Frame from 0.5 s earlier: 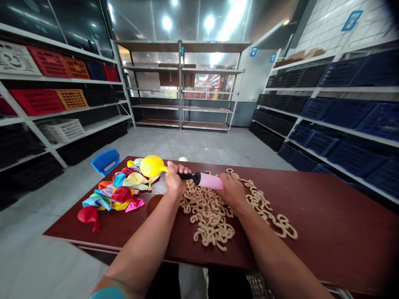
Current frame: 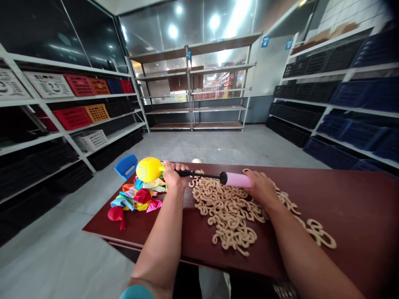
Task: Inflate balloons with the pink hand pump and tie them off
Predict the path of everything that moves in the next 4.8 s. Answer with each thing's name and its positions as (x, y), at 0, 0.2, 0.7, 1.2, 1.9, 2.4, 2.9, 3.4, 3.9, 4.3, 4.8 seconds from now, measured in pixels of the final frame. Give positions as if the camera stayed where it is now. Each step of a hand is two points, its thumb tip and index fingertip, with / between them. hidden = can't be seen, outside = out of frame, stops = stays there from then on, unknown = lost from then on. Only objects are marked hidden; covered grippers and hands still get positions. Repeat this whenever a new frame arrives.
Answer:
yellow Hello Kitty balloon: (149, 169) (153, 168) (167, 170) (153, 173) (162, 168) (147, 165) (161, 166) (155, 165) (167, 163) (156, 164) (169, 163)
pink hand pump: (233, 179) (235, 180) (223, 182) (237, 179) (221, 180) (225, 180) (224, 177) (232, 176) (220, 175) (235, 174) (221, 175)
left hand: (165, 160)/(174, 170) (169, 160)/(176, 171) (186, 163)/(192, 175) (169, 160)/(175, 170) (181, 160)/(188, 172) (170, 157)/(176, 169) (181, 157)/(187, 168) (174, 154)/(180, 163) (186, 155)/(191, 165) (174, 154)/(179, 163) (187, 156)/(191, 168)
right hand: (246, 185)/(244, 176) (248, 184)/(247, 177) (234, 187)/(235, 180) (249, 181)/(249, 174) (234, 186)/(234, 180) (236, 184)/(239, 179) (237, 183)/(237, 176) (245, 179)/(245, 174) (231, 183)/(232, 174) (246, 181)/(246, 173) (231, 180)/(234, 176)

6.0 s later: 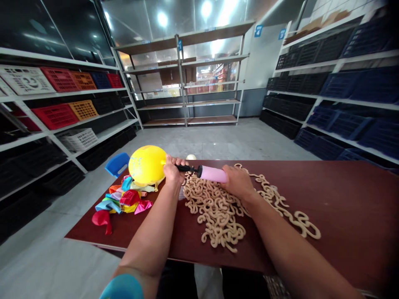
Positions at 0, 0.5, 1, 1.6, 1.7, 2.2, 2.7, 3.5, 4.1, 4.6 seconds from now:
yellow Hello Kitty balloon: (148, 165) (141, 168) (146, 164) (136, 163) (137, 161) (132, 165) (136, 163) (127, 170) (134, 159) (131, 161)
pink hand pump: (209, 174) (219, 173) (209, 173) (217, 174) (213, 174) (221, 171) (216, 172) (225, 169) (214, 169) (219, 170)
left hand: (166, 153)/(172, 165) (164, 155)/(171, 166) (169, 153)/(175, 165) (164, 153)/(170, 165) (169, 152)/(175, 166) (159, 151)/(166, 162) (169, 152)/(175, 165) (157, 152)/(165, 163) (166, 151)/(173, 164) (162, 152)/(171, 165)
right hand: (224, 179)/(225, 173) (235, 177)/(234, 170) (223, 178)/(224, 172) (229, 179)/(229, 172) (223, 180)/(225, 173) (233, 174)/(233, 167) (227, 176)/(228, 170) (237, 170)/(238, 164) (227, 174)/(228, 166) (232, 172)/(231, 166)

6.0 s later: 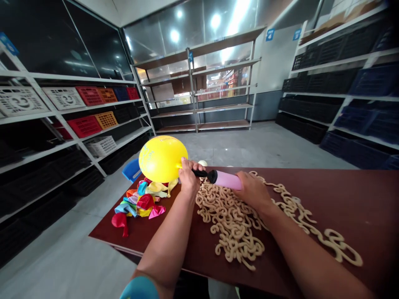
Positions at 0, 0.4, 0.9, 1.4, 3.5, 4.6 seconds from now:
yellow Hello Kitty balloon: (163, 159) (124, 182) (173, 162) (119, 189) (261, 155) (226, 130)
pink hand pump: (224, 179) (236, 178) (227, 180) (232, 179) (276, 209) (276, 209)
left hand: (183, 158)/(190, 169) (164, 154)/(171, 167) (187, 158)/(193, 170) (162, 156)/(168, 169) (236, 193)/(235, 197) (203, 167)/(205, 170)
right hand: (238, 185)/(238, 178) (246, 183)/(247, 176) (238, 185)/(239, 179) (245, 183)/(245, 178) (235, 180)/(230, 177) (222, 190)/(221, 190)

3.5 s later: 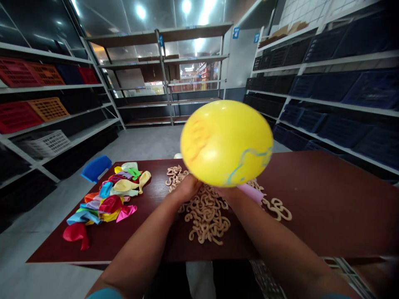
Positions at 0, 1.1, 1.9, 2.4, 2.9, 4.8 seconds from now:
yellow Hello Kitty balloon: (226, 144) (195, 120) (162, 129) (184, 148) (185, 142) (168, 146)
curly beige balloon clip: hidden (196, 177) (191, 174) (198, 171) (199, 168) (185, 167)
left hand: (206, 180)/(206, 185) (174, 159)/(176, 162) (170, 158)/(172, 161) (180, 161)/(183, 164) (194, 165)/(197, 171) (186, 163)/(185, 172)
right hand: (204, 169)/(200, 166) (194, 179)/(193, 180) (194, 175)/(193, 175) (201, 168)/(201, 169) (201, 169)/(201, 168) (191, 168)/(187, 169)

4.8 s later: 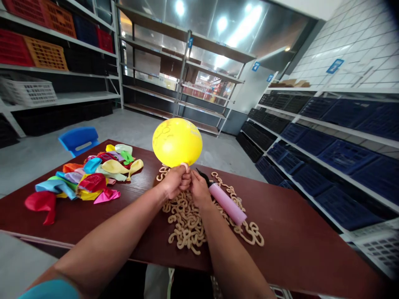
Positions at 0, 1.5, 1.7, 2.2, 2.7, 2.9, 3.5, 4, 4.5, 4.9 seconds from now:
yellow Hello Kitty balloon: (177, 143) (207, 144) (196, 142) (192, 154) (190, 152) (193, 151) (194, 153) (192, 153) (188, 152) (181, 155)
curly beige balloon clip: (186, 168) (183, 171) (184, 170) (189, 173) (191, 174) (191, 174) (190, 173) (189, 174) (198, 177) (200, 181)
left hand: (190, 164)/(186, 173) (182, 166)/(180, 174) (182, 165)/(181, 175) (188, 172)/(187, 179) (190, 172)/(189, 180) (192, 172)/(191, 179) (189, 171)/(189, 178) (188, 171)/(188, 179) (195, 179)/(192, 186) (198, 185)/(193, 192)
right hand: (192, 171)/(186, 171) (187, 175)/(186, 177) (188, 176)/(185, 175) (191, 174)/(192, 173) (193, 173)/(194, 177) (195, 173)/(196, 175) (194, 173)/(193, 172) (192, 174)/(192, 175) (201, 170)/(201, 173) (202, 171)/(201, 173)

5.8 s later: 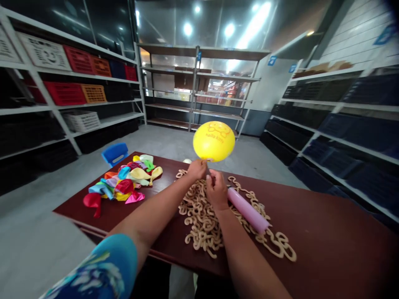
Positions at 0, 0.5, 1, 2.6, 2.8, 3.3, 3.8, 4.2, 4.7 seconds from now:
yellow Hello Kitty balloon: (214, 141) (204, 156) hidden hidden hidden hidden hidden hidden hidden
pink hand pump: (246, 208) (246, 208) (246, 208) (246, 208) (232, 200) (236, 193) (223, 194) (219, 196) (215, 194)
pale cream balloon: (156, 173) (156, 173) (157, 172) (202, 177) (191, 175) (181, 169) (184, 172) (179, 169) (176, 168)
left hand: (206, 161)/(206, 169) (193, 165)/(191, 164) (158, 172)/(150, 173) (202, 188)/(205, 186) (194, 179)/(196, 174) (189, 171)/(188, 165) (190, 172)/(189, 165) (184, 168)/(184, 164) (185, 167)/(183, 164)
right hand: (210, 177)/(209, 171) (207, 179)/(206, 173) (206, 179)/(205, 174) (213, 172)/(210, 173) (222, 177)/(223, 177) (233, 200)/(237, 191) (227, 206)/(226, 187) (223, 207)/(222, 188) (218, 204)/(217, 188)

